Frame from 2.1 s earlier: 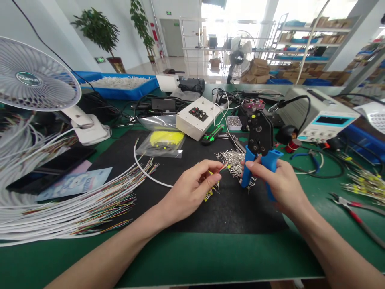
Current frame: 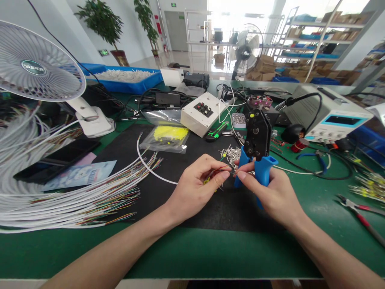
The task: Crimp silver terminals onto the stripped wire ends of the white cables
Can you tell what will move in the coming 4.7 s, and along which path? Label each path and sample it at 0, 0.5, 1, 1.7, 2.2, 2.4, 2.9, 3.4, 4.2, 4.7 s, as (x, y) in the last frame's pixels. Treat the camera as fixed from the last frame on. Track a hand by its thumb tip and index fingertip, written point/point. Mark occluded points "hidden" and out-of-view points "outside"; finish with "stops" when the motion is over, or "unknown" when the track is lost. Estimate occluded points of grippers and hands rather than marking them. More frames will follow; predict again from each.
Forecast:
blue-handled crimping tool: (257, 155) (243, 164) (236, 171) (233, 172) (235, 170) (236, 169) (236, 171) (237, 168) (241, 163) (271, 143)
white multi-core cable: (167, 181) (147, 169) (147, 171) (148, 171) (150, 171) (151, 170) (151, 170) (149, 173) (150, 171) (168, 182)
yellow-collared silver terminal: (252, 116) (228, 130) (217, 142) (214, 143) hidden hidden hidden hidden (205, 148) (238, 201)
left hand: (228, 176)/(230, 172) (200, 152)/(202, 146) (199, 152)/(201, 149) (199, 152)/(201, 149) (205, 154)/(208, 153) (207, 156)/(209, 154) (207, 158)/(209, 158) (207, 161)/(209, 160) (201, 156)/(204, 151) (231, 200)/(233, 197)
right hand: (239, 173)/(240, 174) (234, 181)/(232, 183) (228, 187)/(231, 184) (228, 189)/(231, 184) (242, 185)/(236, 159) (246, 186)/(239, 156) (247, 186)/(240, 161) (244, 178)/(239, 167) (242, 175)/(240, 145) (256, 155)/(252, 147)

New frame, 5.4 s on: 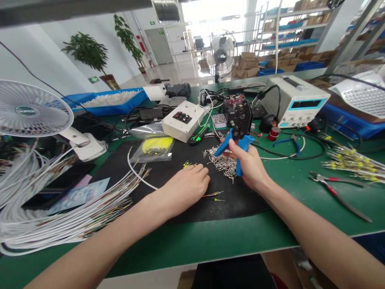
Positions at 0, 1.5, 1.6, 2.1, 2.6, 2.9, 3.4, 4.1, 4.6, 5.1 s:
blue-handled crimping tool: (238, 135) (214, 151) (215, 150) (194, 181) (187, 185) (187, 186) (192, 186) (213, 169) (215, 163) (221, 149)
yellow-collared silver terminal: hidden (199, 170) (200, 171) (175, 148) (172, 152) (172, 152) (173, 153) hidden hidden hidden
left hand: (203, 184)/(204, 187) (194, 170)/(198, 169) (195, 173)/(198, 172) (174, 152)/(176, 151) (175, 157)/(179, 155) (175, 158)/(177, 155) (176, 159)/(179, 154) (171, 153)/(173, 148) (178, 158)/(182, 156) (207, 194)/(206, 195)
right hand: (231, 141)/(224, 141) (200, 173)/(205, 172) (200, 172)/(204, 172) (202, 193)/(178, 186) (198, 199)/(173, 194) (198, 200)/(173, 198) (199, 202)/(176, 200) (229, 177)/(212, 158) (228, 174)/(215, 153) (219, 163)/(222, 146)

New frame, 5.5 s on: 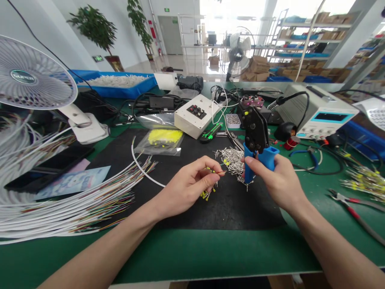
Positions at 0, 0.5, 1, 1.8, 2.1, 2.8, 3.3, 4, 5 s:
blue-handled crimping tool: (257, 147) (248, 154) (245, 156) (225, 171) (224, 171) (222, 173) (229, 171) (229, 171) (233, 170)
white multi-core cable: (161, 185) (162, 187) (161, 188) (144, 178) (144, 178) (144, 179) (144, 178) (145, 178) (140, 179)
yellow-collared silver terminal: (247, 113) (237, 117) (234, 120) (204, 145) (202, 144) (200, 146) hidden hidden hidden
left hand: (221, 177)/(221, 176) (221, 175)/(224, 173) (217, 171)/(222, 167) (191, 155)/(192, 150) (189, 154)/(189, 153) (190, 154)/(191, 152) (196, 159)/(198, 154) (197, 161)/(200, 159) (197, 165)/(201, 161)
right hand: (245, 158)/(254, 169) (228, 177)/(230, 175) (228, 175)/(231, 178) (218, 191)/(218, 182) (219, 192)/(219, 183) (217, 195)/(216, 177) (236, 186)/(230, 160) (243, 184)/(236, 160) (238, 182)/(233, 163)

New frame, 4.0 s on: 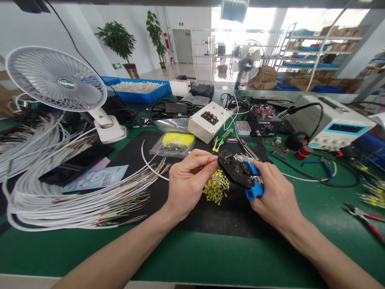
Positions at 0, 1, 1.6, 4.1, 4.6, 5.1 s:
blue-handled crimping tool: (243, 176) (247, 175) (248, 174) hidden hidden (260, 163)
white multi-core cable: (164, 177) (157, 179) (156, 182) hidden hidden (175, 190)
right hand: (257, 189)/(251, 165) (252, 188)/(247, 168) (251, 183)/(247, 173) unknown

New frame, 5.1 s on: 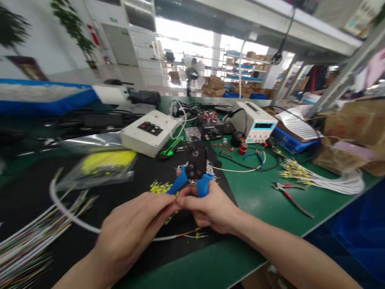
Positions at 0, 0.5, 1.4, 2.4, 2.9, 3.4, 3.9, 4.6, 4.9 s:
blue-handled crimping tool: (194, 174) (194, 174) (165, 224) (168, 227) (190, 203) (186, 202) (208, 169) (191, 175) (190, 176)
white multi-core cable: (93, 230) (93, 230) (93, 230) (93, 230) (93, 230) (93, 230) (112, 240) (99, 239) (80, 246)
yellow-collared silver terminal: (177, 201) (176, 197) (140, 180) (140, 183) (161, 164) (177, 150) (191, 137) (172, 152) (172, 152)
right hand: (177, 204)/(180, 201) (180, 192)/(183, 199) (178, 249)/(138, 258) (179, 250)/(147, 267) (206, 209)/(187, 190) (206, 203)/(189, 185) (197, 186)/(199, 181) (186, 192)/(195, 187) (184, 189)/(193, 201)

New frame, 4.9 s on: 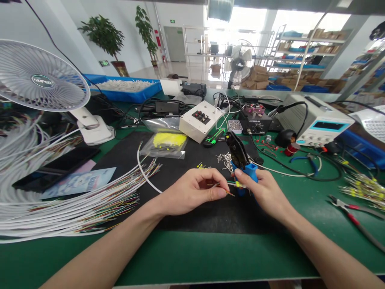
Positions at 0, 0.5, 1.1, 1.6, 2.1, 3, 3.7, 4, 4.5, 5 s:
blue-handled crimping tool: (242, 162) (256, 161) (252, 162) (237, 170) (231, 174) (230, 176) (234, 173) (233, 174) (234, 173) (236, 171)
white multi-core cable: (160, 192) (163, 192) (161, 193) (135, 184) (133, 186) (136, 185) (144, 184) (145, 184) (144, 187) (138, 189)
yellow-collared silver terminal: (228, 137) (252, 126) (246, 129) (221, 142) (214, 148) (211, 151) hidden hidden hidden hidden
left hand: (227, 192)/(228, 192) (225, 180)/(228, 179) (224, 178)/(226, 176) (199, 159)/(200, 154) (197, 159)/(198, 155) (199, 160)/(200, 157) (206, 164)/(207, 160) (206, 164)/(208, 160) (206, 165)/(209, 163) (207, 166)/(210, 163)
right hand: (237, 172)/(241, 186) (232, 182)/(233, 176) (231, 181)/(232, 179) (227, 187)/(227, 188) (222, 192)/(229, 197) (222, 191)/(225, 191) (247, 189)/(238, 160) (246, 189)/(237, 160) (241, 184)/(235, 167) (240, 180)/(236, 169)

